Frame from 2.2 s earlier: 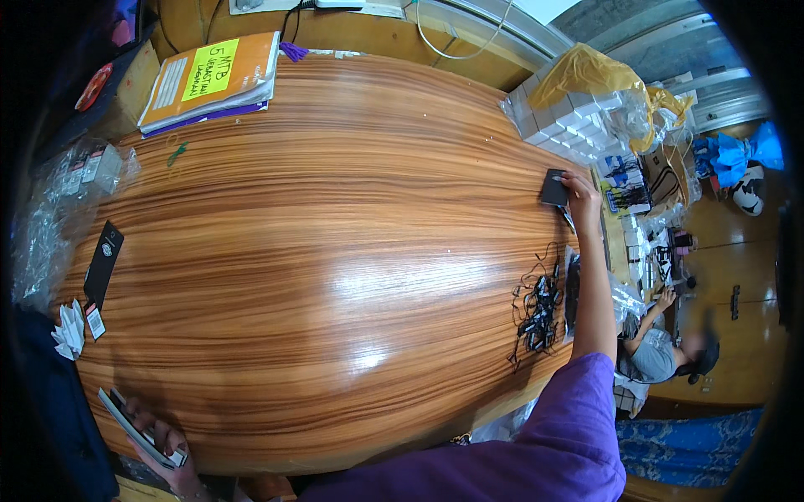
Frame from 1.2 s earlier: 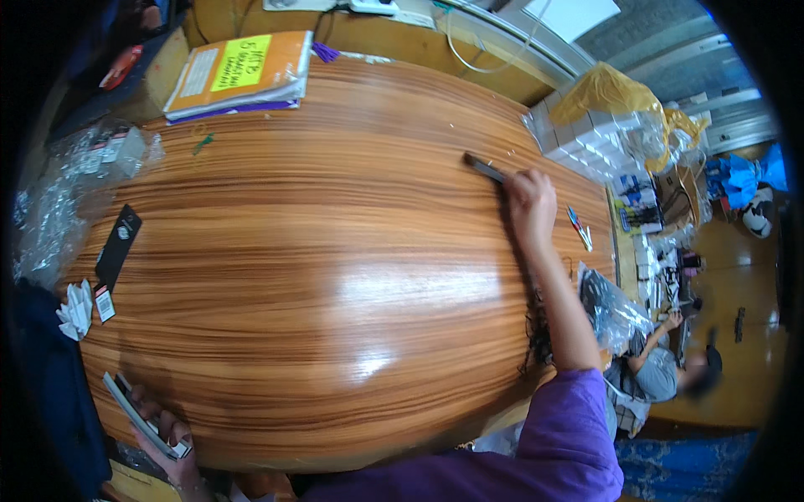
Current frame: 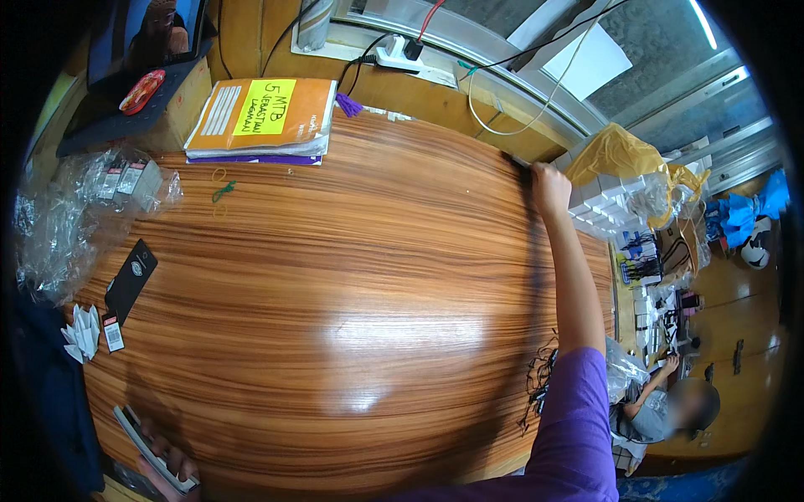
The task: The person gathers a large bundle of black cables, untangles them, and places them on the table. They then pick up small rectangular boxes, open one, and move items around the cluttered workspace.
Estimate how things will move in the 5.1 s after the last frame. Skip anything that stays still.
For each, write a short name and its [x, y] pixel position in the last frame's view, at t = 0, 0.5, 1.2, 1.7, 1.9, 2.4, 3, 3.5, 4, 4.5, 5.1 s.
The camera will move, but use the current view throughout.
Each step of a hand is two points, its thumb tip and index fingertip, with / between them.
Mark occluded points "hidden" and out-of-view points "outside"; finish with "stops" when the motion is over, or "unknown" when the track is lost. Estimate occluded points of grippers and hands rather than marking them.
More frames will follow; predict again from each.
black logo hang tag: [520, 162] [463, 200] [502, 222] [471, 390] [471, 411] [237, 477] [301, 443] [282, 442] [190, 442] stops
stack of black hang tags: [155, 449] [159, 456] [162, 446] [163, 434] [167, 425] [203, 450] [301, 439] [282, 438] [192, 439] stops
stack of white-paneled tags: [148, 454] [153, 462] [156, 450] [161, 441] [163, 435] [185, 440] [193, 440] [194, 438] [163, 412] [167, 415] [166, 468]
left hand: [141, 452]/[140, 429] [146, 457]/[146, 437] [146, 448]/[150, 426] [148, 435]/[163, 416] [155, 428]/[164, 407] [211, 453]/[196, 425] [207, 446]/[202, 421] [176, 438]/[176, 412] [150, 399]/[122, 379] [142, 398]/[128, 380] [171, 450]/[133, 442]
right hand: [537, 175]/[535, 172] [497, 213]/[488, 203] [524, 234]/[521, 223] [496, 381]/[495, 379] [468, 419]/[473, 391] [261, 477]/[244, 436] [347, 434]/[315, 413] [307, 434]/[284, 409] [203, 441]/[194, 417] [245, 352]/[255, 308] [341, 287]/[357, 260]

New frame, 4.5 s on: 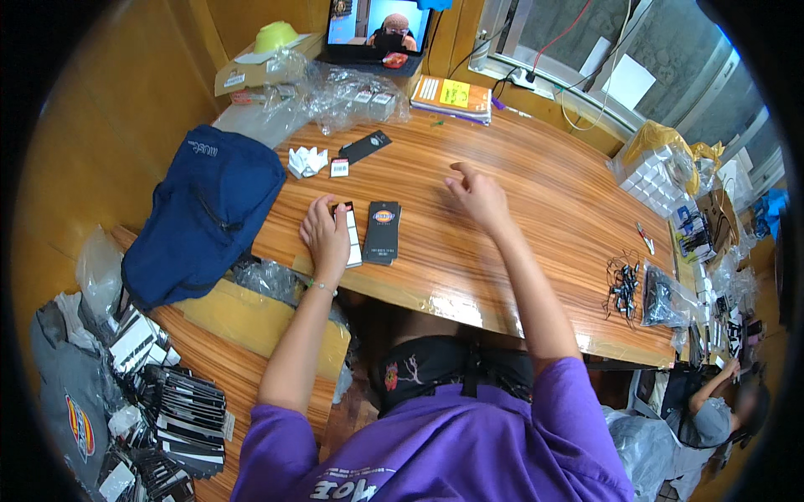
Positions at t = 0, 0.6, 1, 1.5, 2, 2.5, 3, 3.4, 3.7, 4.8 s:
stack of notebooks with orange cover: [452, 98] [452, 98] [452, 98] [452, 98] [455, 100] [458, 100] [453, 94] [477, 104] [514, 132] [512, 198]
left hand: [342, 208]/[331, 199] [396, 192]/[384, 166] [444, 134]/[442, 120] [403, 124]/[403, 122] [445, 117]/[460, 110] [445, 119]/[451, 115] [451, 116]/[455, 113] [482, 124]/[489, 120] [527, 146]/[538, 141] [480, 171]/[458, 155]
right hand: [449, 183]/[457, 169] [497, 186]/[506, 176] [494, 188]/[500, 177] [494, 189]/[501, 177] [495, 190]/[501, 178] [496, 190]/[501, 176] [496, 189]/[502, 175] [500, 185]/[512, 166] [540, 162]/[545, 161] [553, 180]/[544, 177]

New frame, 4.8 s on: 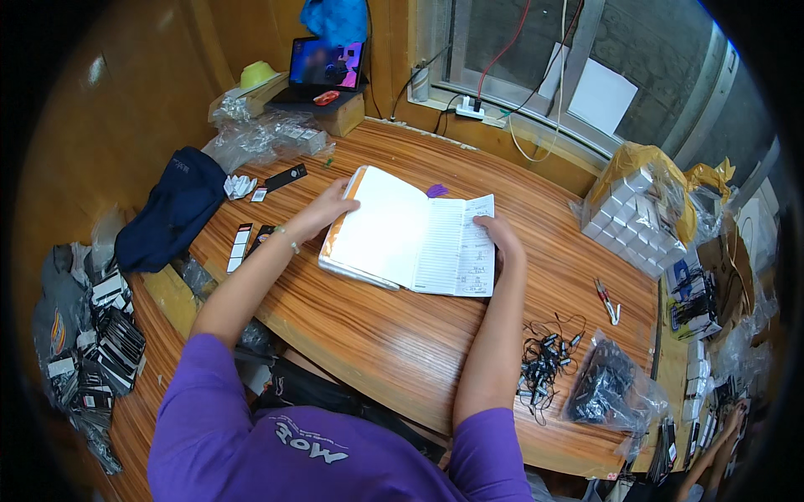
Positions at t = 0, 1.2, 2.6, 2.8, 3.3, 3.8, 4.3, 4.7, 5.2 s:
stack of notebooks with orange cover: [404, 235] [412, 220] stops
crumpled clear plastic bag: [232, 123] [232, 123] [218, 112] [233, 118] [248, 115] [246, 124] stops
small black open-top box: hidden hidden hidden hidden hidden hidden hidden [228, 97] [192, 124]
left hand: [362, 202]/[355, 187] [346, 200]/[338, 186] [212, 92]/[207, 88] [215, 113]/[211, 112] [228, 106]/[234, 103] [235, 94]/[241, 93] [243, 95]/[241, 96] [226, 87]/[225, 92] [177, 113]/[191, 112]
right hand: [476, 219]/[472, 215] [462, 215]/[480, 202] [292, 188]/[298, 174] [308, 188]/[314, 181] [295, 198]/[301, 188] [292, 198]/[298, 189] [292, 200]/[296, 190] [293, 200]/[298, 190] [297, 193]/[300, 187]

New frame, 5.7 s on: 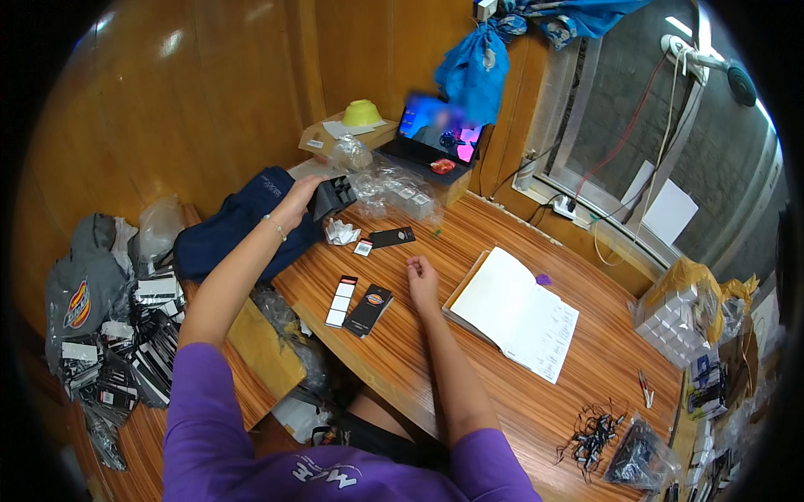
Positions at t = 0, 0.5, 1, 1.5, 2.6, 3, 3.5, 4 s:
small black open-top box: [332, 197] [300, 172] [317, 162] hidden hidden hidden hidden hidden
black oblong case: hidden hidden hidden hidden hidden hidden [336, 123] [332, 167]
left hand: [324, 176]/[332, 182] [325, 162]/[321, 162] [320, 146]/[320, 121] [352, 119]/[343, 111] [381, 131]/[380, 131] [364, 122]/[363, 121] [339, 117]/[342, 114] [311, 195]/[327, 160]
right hand: [411, 264]/[410, 263] [407, 270]/[407, 270] [404, 275]/[402, 275] [404, 277]/[403, 277] [392, 273]/[391, 273] [392, 274]/[391, 270] [401, 274]/[400, 275] [412, 260]/[408, 260]

